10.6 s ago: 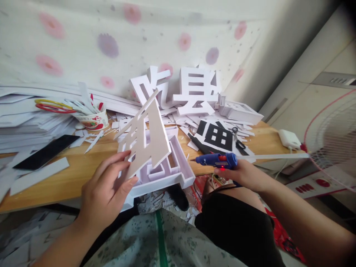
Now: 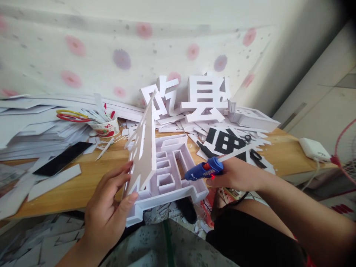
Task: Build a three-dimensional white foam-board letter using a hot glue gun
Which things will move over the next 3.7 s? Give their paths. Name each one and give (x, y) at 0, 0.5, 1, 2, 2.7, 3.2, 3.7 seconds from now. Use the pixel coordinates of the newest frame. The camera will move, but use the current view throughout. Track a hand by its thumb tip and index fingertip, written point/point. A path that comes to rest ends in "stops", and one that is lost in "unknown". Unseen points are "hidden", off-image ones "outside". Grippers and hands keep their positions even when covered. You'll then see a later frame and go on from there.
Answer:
blue hot glue gun: (205, 170) (216, 170) (214, 167) (202, 149) (182, 142) (180, 142) (171, 141)
right hand: (210, 183)/(192, 175) (219, 184)/(202, 173) (217, 181)/(202, 173) (203, 158)/(203, 158) (182, 152)/(181, 151) (181, 152)/(179, 150) (172, 152)/(172, 151)

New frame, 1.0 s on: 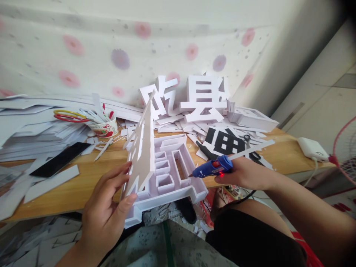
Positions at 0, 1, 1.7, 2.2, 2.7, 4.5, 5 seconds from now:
blue hot glue gun: (213, 168) (202, 149) (181, 142) (180, 142) (170, 142) (183, 145) (184, 148)
right hand: (217, 181)/(201, 173) (202, 158)/(203, 158) (181, 152)/(180, 151) (180, 152)/(179, 150) (171, 152)/(171, 151) (183, 155)/(182, 153) (186, 159)/(180, 156)

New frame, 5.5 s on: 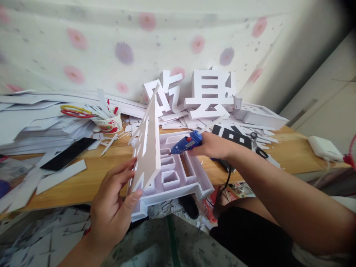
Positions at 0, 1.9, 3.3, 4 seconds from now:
blue hot glue gun: hidden (192, 152) (184, 158) hidden

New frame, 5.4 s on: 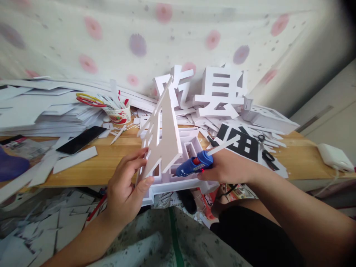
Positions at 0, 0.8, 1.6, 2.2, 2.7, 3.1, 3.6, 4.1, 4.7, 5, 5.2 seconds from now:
blue hot glue gun: hidden (170, 178) hidden hidden hidden (166, 133) (168, 130) (177, 127) (182, 124) (179, 122) (180, 121)
flat white foam-board character cutout: (161, 133) (155, 132) (155, 131) (154, 130) (153, 129) (149, 127) (144, 133) (146, 131) (148, 131) (144, 131) (143, 132)
left hand: (151, 174)/(150, 163) (147, 175)/(145, 163) (147, 174)/(145, 163) (147, 174)/(144, 162) (146, 174)/(144, 162) (143, 174)/(142, 161) stops

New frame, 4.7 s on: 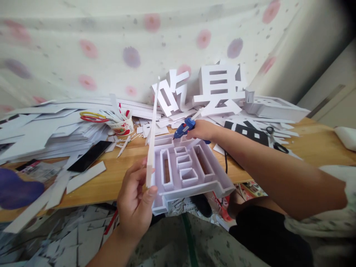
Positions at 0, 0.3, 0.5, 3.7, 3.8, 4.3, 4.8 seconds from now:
blue hot glue gun: (185, 128) (182, 127) (182, 125) (162, 133) (163, 133) (172, 184) (170, 192)
flat white foam-board character cutout: (151, 142) (148, 142) (147, 143) hidden hidden (98, 163) (104, 162)
right hand: (187, 138)/(189, 138) (185, 136)/(186, 137) (185, 135)/(184, 135) (168, 142)/(170, 142) (170, 142)/(172, 142) (183, 197)/(177, 198) (180, 206)/(178, 209)

